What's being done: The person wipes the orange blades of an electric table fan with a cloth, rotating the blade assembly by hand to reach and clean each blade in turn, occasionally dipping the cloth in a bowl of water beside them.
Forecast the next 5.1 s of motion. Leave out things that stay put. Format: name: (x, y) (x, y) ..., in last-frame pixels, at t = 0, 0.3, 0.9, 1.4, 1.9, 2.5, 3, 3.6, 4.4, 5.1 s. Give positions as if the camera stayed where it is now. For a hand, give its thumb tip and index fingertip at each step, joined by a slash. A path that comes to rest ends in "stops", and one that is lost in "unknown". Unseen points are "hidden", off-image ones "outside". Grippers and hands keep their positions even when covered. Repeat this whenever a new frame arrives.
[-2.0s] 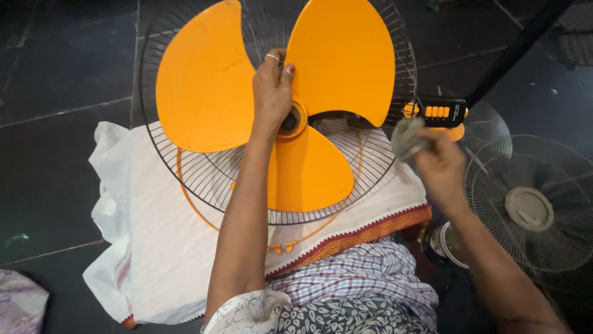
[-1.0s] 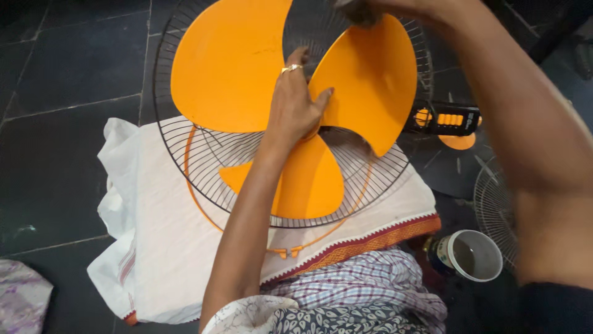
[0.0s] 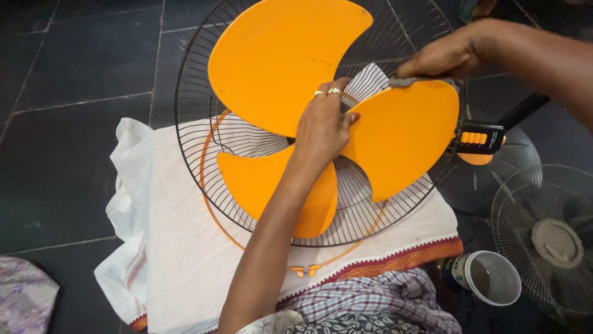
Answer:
grey cleaning cloth: (408, 81) (351, 100) (410, 63) hidden hidden hidden hidden hidden (373, 156) (422, 182)
left hand: (354, 117)/(344, 79) (356, 116)/(332, 62) (347, 109)/(352, 97) (342, 104)/(340, 99) (345, 106)/(343, 99) (344, 106)/(344, 100) (340, 104)/(343, 97) (338, 97)/(337, 94) (334, 98)/(334, 93) (330, 97)/(331, 91)
right hand: (388, 77)/(395, 96) (334, 107)/(338, 120) (393, 58)/(409, 79) (444, 58)/(416, 72) (412, 63)/(383, 83) (408, 63)/(378, 87) (439, 36)/(395, 61) (477, 105)/(425, 99) (460, 108)/(417, 100) (485, 143)/(427, 131)

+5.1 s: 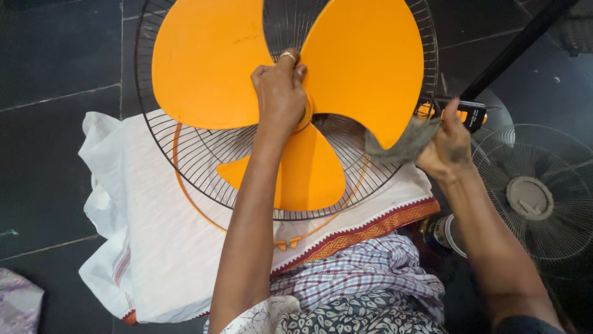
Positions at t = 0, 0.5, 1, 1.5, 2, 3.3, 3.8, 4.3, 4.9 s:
grey cleaning cloth: (400, 145) (428, 102) (398, 156) (403, 150) (409, 133) (397, 155) (398, 210) hidden hidden
left hand: (301, 65)/(301, 58) (296, 64)/(291, 52) (303, 68)/(302, 62) (311, 77)/(295, 56) (321, 31)/(323, 10) (329, 41)/(333, 30) (333, 38)/(335, 26) (336, 43)/(340, 36) (338, 43)/(341, 38)
right hand: (459, 97)/(402, 93) (426, 65)/(409, 72) (402, 153)/(390, 131) (402, 143)/(396, 125) (397, 129)/(396, 111) (387, 133)/(386, 127) (395, 184)/(389, 190) (464, 228)/(462, 236) (437, 226)/(439, 230)

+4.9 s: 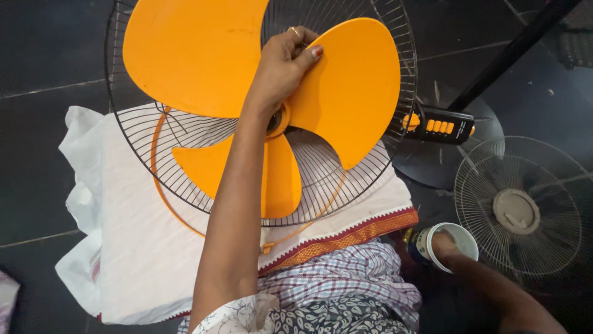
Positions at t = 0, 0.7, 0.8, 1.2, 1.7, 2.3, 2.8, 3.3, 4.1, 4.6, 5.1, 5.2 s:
orange three-blade fan rotor: (270, 119) (272, 118) (273, 118) (275, 117) (275, 111) (277, 114) (284, 113) (282, 105) (284, 113) (279, 112) (265, 113) (265, 113)
grey cleaning cloth: hidden (447, 257) (448, 259) (442, 251) (449, 251) (490, 217) (309, 10) (262, 46) outside outside outside outside
left hand: (319, 50)/(322, 45) (322, 50)/(323, 45) (322, 51)/(323, 45) (323, 50)/(324, 43) (323, 58)/(320, 42) (186, 127)/(163, 110) (224, 84)/(209, 65) (249, 86)/(228, 50) (268, 73)/(258, 28) (271, 50)/(259, 20) (309, 22)/outside (323, 28)/outside
right hand: (419, 235)/(420, 239) (431, 241)/(430, 245) (432, 243)/(431, 245) (433, 244)/(429, 240) (443, 235)/(445, 240) (481, 203)/(461, 202) (318, 29)/outside (288, 68)/(264, 47) outside outside outside outside

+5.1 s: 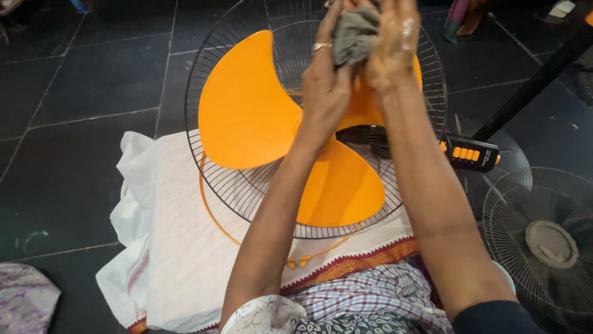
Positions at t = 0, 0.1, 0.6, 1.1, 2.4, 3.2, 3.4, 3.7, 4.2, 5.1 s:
grey cleaning cloth: (355, 37) (369, 30) (391, 78) (395, 53) (217, 79) (322, 38) (346, 28) (381, 14) (351, 91) (419, 76)
left hand: (350, 56)/(335, 9) (361, 61)/(360, 35) (396, 95)/(416, 66) (380, 82)/(408, 47) (223, 130)/(201, 116) (222, 135)/(204, 117) (251, 122)/(231, 99) (336, 117)/(311, 87) (339, 117)/(330, 95) (333, 103)/(324, 102)
right hand: outside (403, 0)/outside outside outside (232, 92)/(219, 77) (292, 33)/(285, 28) (343, 22)/(334, 17) (402, 24)/(393, 20) (325, 93)/(338, 85) (362, 44)/(391, 83)

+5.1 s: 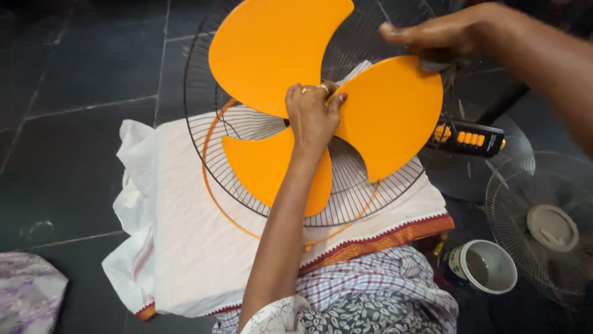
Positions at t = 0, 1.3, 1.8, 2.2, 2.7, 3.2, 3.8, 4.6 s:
grey cleaning cloth: (434, 64) hidden hidden (364, 152) hidden hidden hidden (404, 166)
left hand: (343, 94)/(333, 93) (334, 89)/(326, 92) (334, 86)/(328, 92) (332, 83)/(327, 86) (343, 101)/(326, 74) (344, 99)/(328, 75) (342, 99)/(327, 73) (333, 90)/(317, 71)
right hand: (374, 31)/(403, 72) (423, 62)/(392, 56) (394, 71)/(370, 69) (394, 112)/(379, 109) (424, 110)/(411, 105) (409, 131)/(399, 124) (472, 68)/(414, 65) (464, 121)/(407, 125)

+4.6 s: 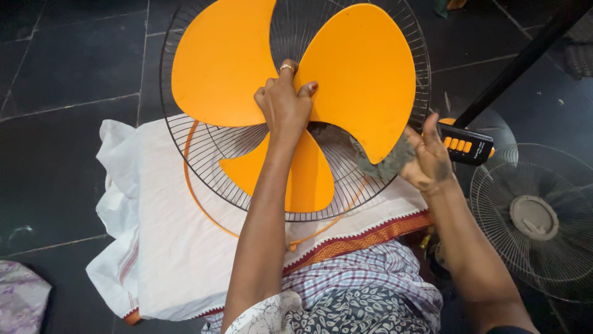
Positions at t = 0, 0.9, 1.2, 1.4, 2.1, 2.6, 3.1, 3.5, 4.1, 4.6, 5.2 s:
grey cleaning cloth: (385, 161) (348, 139) (387, 168) (407, 142) (415, 104) (421, 70) (365, 170) (360, 187) (436, 167) (458, 256) hidden
left hand: (312, 86)/(295, 67) (313, 86)/(296, 66) (315, 87)/(300, 67) (315, 85)/(299, 63) (319, 87)/(304, 70) (321, 91)/(307, 73) (314, 86)/(298, 70) stops
right hand: (441, 115)/(387, 119) (402, 93)/(376, 84) (445, 122)/(383, 129) (462, 92)/(392, 105) (383, 9)/(379, 52) (451, 9)/(386, 58) (405, 122)/(371, 123) (389, 148)/(360, 150) (441, 162)/(433, 136) (443, 253)/(448, 248) (433, 248)/(436, 247)

